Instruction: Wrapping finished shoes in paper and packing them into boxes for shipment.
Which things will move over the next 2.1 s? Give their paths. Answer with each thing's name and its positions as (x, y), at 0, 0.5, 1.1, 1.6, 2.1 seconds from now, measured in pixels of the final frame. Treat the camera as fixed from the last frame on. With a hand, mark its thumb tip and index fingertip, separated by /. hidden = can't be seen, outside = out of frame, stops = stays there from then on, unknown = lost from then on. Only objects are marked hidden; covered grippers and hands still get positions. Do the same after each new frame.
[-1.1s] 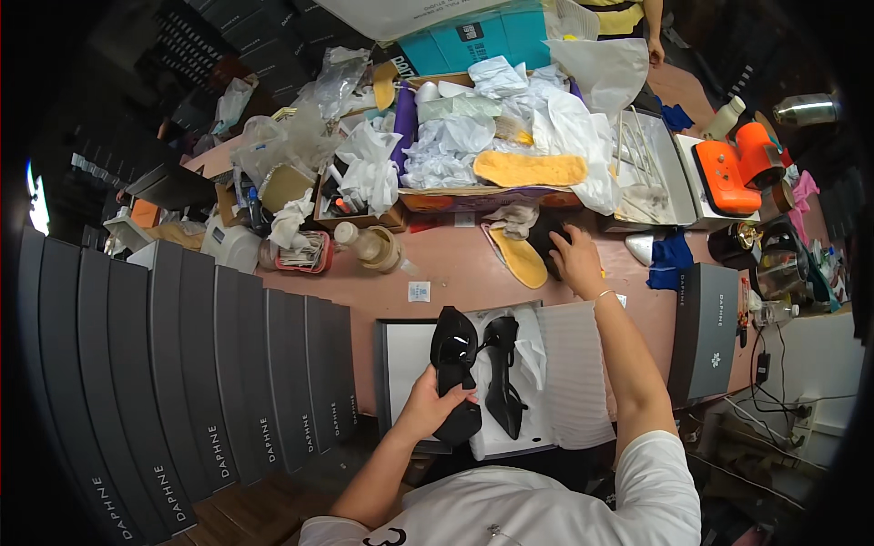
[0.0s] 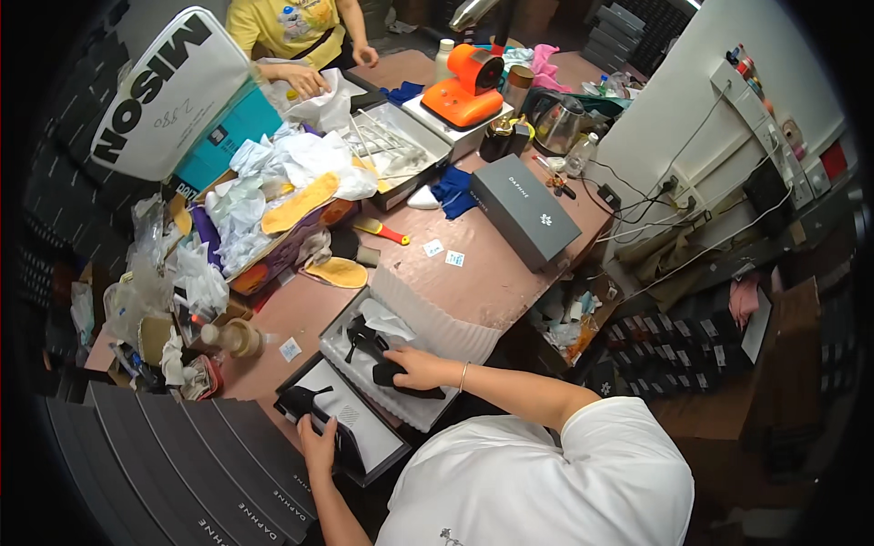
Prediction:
black pointed high-heel shoe: (322, 426) (295, 405) stops
black pointed high-heel shoe: (381, 354) (367, 377) (364, 423) (358, 437) (353, 407)
black oval cleaning pad: (388, 374) (407, 380) (365, 338) (375, 374) (410, 303)
left hand: (326, 419)/(305, 411) (357, 367)/(378, 352) (394, 419)/(398, 410) (364, 413)/(375, 406) (302, 390)/(363, 369)
right hand: (396, 379)/(384, 352) (411, 376)/(370, 354) (390, 356)/(362, 359) (395, 375)/(363, 369) (420, 304)/(400, 284)

